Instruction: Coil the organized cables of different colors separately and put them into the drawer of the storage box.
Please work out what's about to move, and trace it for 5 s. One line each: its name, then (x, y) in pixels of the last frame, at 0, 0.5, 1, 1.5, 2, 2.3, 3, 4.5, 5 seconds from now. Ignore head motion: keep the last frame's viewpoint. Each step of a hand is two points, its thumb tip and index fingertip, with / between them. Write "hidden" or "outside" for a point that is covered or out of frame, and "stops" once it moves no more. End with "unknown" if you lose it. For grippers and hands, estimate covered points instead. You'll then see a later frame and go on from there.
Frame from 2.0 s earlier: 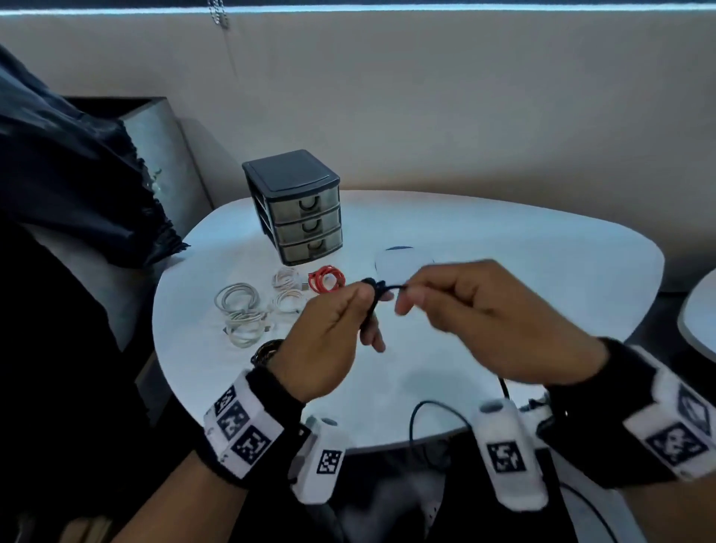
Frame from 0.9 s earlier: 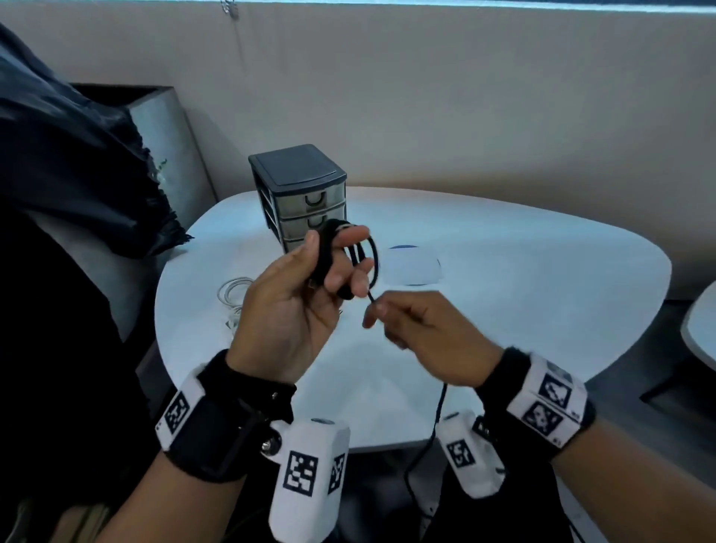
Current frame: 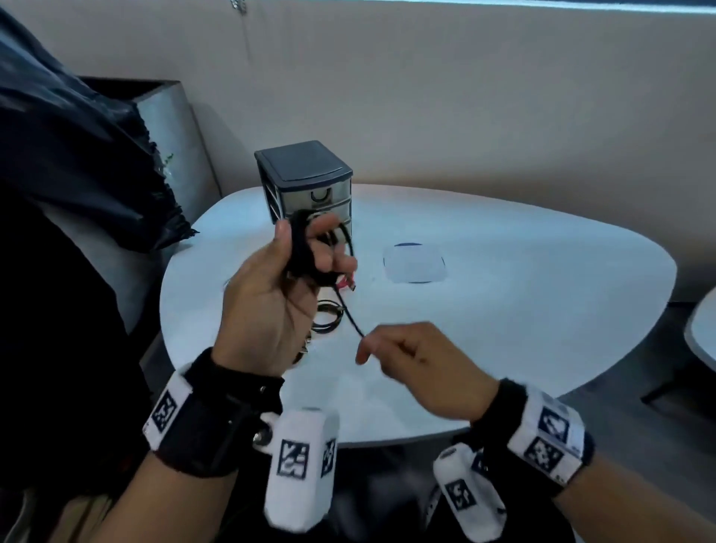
long thick black cable: (314, 249) (391, 317) (346, 292) (295, 260) (380, 326) (352, 321) (392, 390) (383, 372) (371, 332)
left hand: (286, 228)/(340, 233) (375, 291)/(410, 319) (345, 276)/(364, 300) (253, 234)/(318, 239) (370, 291)/(401, 332) (331, 271)/(349, 316) (376, 350)/(380, 388) (372, 336)/(384, 354) (340, 309)/(366, 333)
right hand: (367, 337)/(366, 369) (410, 262)/(405, 278) (381, 320)/(379, 344) (354, 349)/(345, 372) (408, 279)/(412, 296) (387, 285)/(385, 297) (412, 371)/(399, 380) (398, 384)/(406, 364) (396, 344)/(402, 326)

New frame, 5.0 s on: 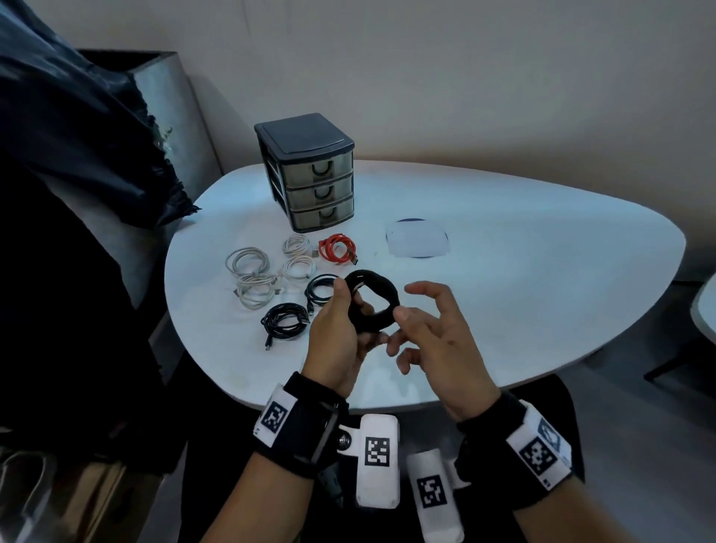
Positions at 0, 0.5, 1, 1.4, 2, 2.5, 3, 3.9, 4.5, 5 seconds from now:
long thick black cable: (371, 300) (379, 308) (390, 190) (382, 170) (353, 155) (315, 192) (311, 179) (302, 171) stops
red coiled cable: (337, 249) (337, 249) (337, 249) (337, 249) (337, 249) (337, 249) (337, 249) (337, 249) (338, 247) (409, 194)
translucent drawer with black handle: (319, 169) (319, 169) (321, 159) (319, 165) (332, 181) (319, 189) (311, 186) (309, 173) stops
left hand: (341, 278)/(367, 301) (364, 291)/(372, 327) (340, 162)/(349, 175) (331, 190)/(322, 166) (351, 208)/(338, 197) (347, 217)/(339, 201) (344, 216)/(338, 197) (337, 211)/(338, 194) (320, 204)/(325, 191) (305, 198)/(304, 184)
right hand: (397, 310)/(402, 294) (400, 315)/(416, 323) (413, 177)/(418, 181) (397, 153)/(397, 156) (372, 138)/(365, 149) (306, 174)/(330, 186) (300, 165)/(333, 182) (301, 137)/(318, 163) (341, 264)/(333, 249) (409, 205)/(413, 212)

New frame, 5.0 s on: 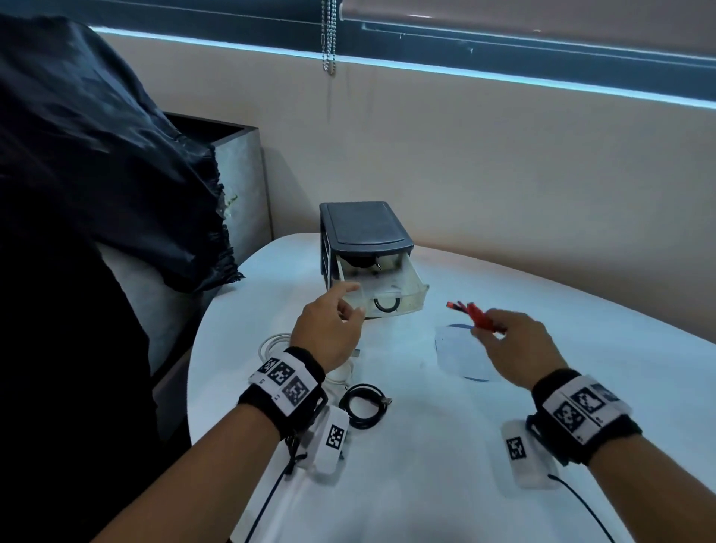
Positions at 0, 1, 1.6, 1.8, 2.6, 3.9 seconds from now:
red coiled cable: (477, 317) (383, 272) (377, 271) (378, 270) (383, 269) hidden
small black coiled cable: (364, 405) (364, 405) (364, 405) (364, 405) (363, 407) (347, 265)
left hand: (360, 304)/(361, 286) (363, 298)/(365, 302) (365, 295)/(369, 299) (365, 294)/(370, 299) (339, 304)/(337, 281) (350, 319)/(352, 320)
right hand: (475, 329)/(479, 339) (389, 285)/(401, 275) (392, 261)/(391, 269) (366, 256)/(391, 276) (368, 424)/(365, 401) (348, 270)/(362, 283)

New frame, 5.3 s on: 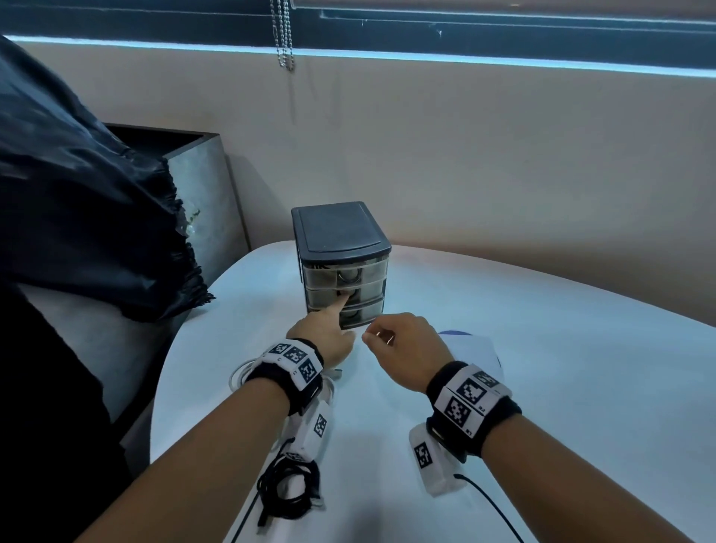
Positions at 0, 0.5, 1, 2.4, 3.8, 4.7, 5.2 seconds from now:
black braided coiled cable: (289, 487) (289, 487) (289, 487) (369, 308) (330, 293) stops
white coiled cable: hidden hidden hidden hidden (268, 428) (335, 311) (330, 314)
translucent drawer with black handle: (348, 296) (358, 314) (361, 339) stops
left hand: (354, 328)/(348, 284) (369, 344)/(366, 326) (362, 368)/(374, 344) (365, 321)/(362, 320) (283, 446)/(269, 423) (303, 323)/(303, 308) (335, 348)/(334, 351)
right hand: (365, 331)/(365, 340) (380, 327)/(378, 316) (374, 374)/(375, 345) (406, 474)/(400, 454) (337, 460)/(336, 442) (357, 315)/(365, 323) (356, 322)/(349, 318)

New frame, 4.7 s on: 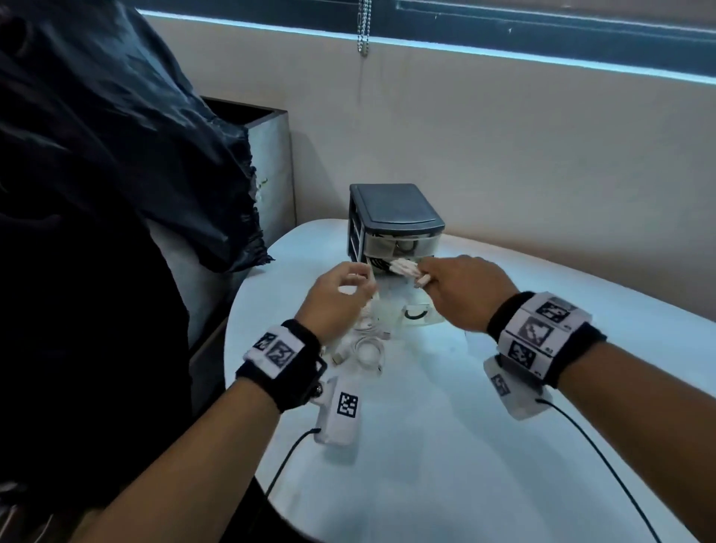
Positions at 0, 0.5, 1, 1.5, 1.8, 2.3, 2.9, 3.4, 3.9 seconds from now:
white coiled cable: (407, 270) (388, 280) (386, 281) (393, 272) (393, 272) (400, 276) (413, 277) hidden hidden
grey-white coiled cable: (311, 331) (311, 331) (317, 330) (323, 329) (359, 295) (428, 264) (437, 264) (386, 276) (385, 286)
left hand: (375, 279)/(373, 267) (391, 309)/(390, 313) (369, 301)/(366, 283) (313, 340)/(320, 341) (372, 300)/(373, 295) (424, 299)/(398, 306) (429, 301)/(402, 293) (390, 316)/(371, 282) (389, 311)/(381, 287)
right hand: (423, 276)/(428, 285) (409, 291)/(402, 286) (404, 283)/(390, 276) (377, 296)/(371, 292) (374, 299)/(367, 295) (429, 269)/(428, 266) (438, 265)/(438, 264) (393, 276)/(394, 286) (394, 288)/(404, 296)

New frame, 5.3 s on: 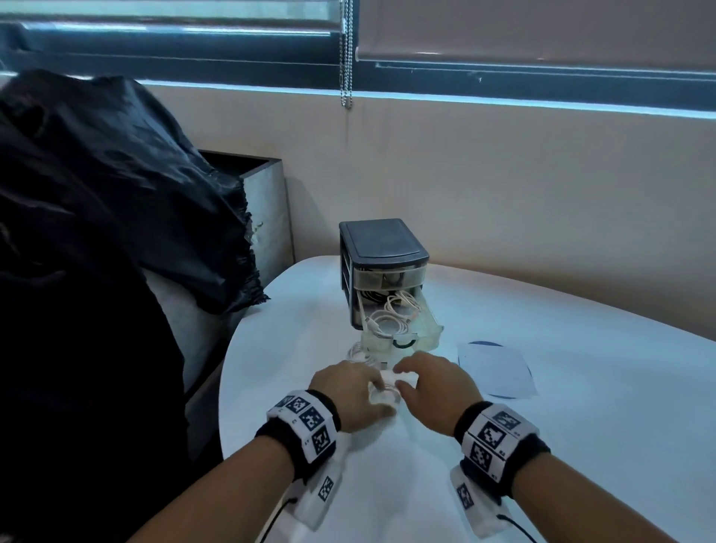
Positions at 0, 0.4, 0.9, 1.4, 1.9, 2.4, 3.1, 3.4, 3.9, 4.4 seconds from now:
translucent drawer with black handle: (401, 335) (402, 329) (401, 319) (405, 321) (412, 329) (414, 333) (434, 348) (440, 353) (415, 309) (413, 312)
dark grey storage box: (383, 270) (383, 270) (383, 270) (384, 259) (385, 258) (384, 259) (402, 272) (404, 276) stops
left hand: (395, 400)/(381, 389) (390, 337)/(383, 316) (387, 275)/(377, 251) (387, 271)/(384, 260) (388, 268)/(384, 262) (393, 268)/(380, 250) (419, 287)/(406, 261) (424, 272)/(411, 267) (420, 276)/(408, 267) (401, 299)/(409, 268)
right hand: (396, 377)/(391, 365) (410, 333)/(416, 339) (397, 328)/(403, 332) (400, 326)/(404, 323) (407, 335)/(410, 335) (404, 333)/(407, 333) (431, 345)/(435, 345) (439, 351)/(442, 346) (410, 353)/(415, 317) (403, 339)/(408, 326)

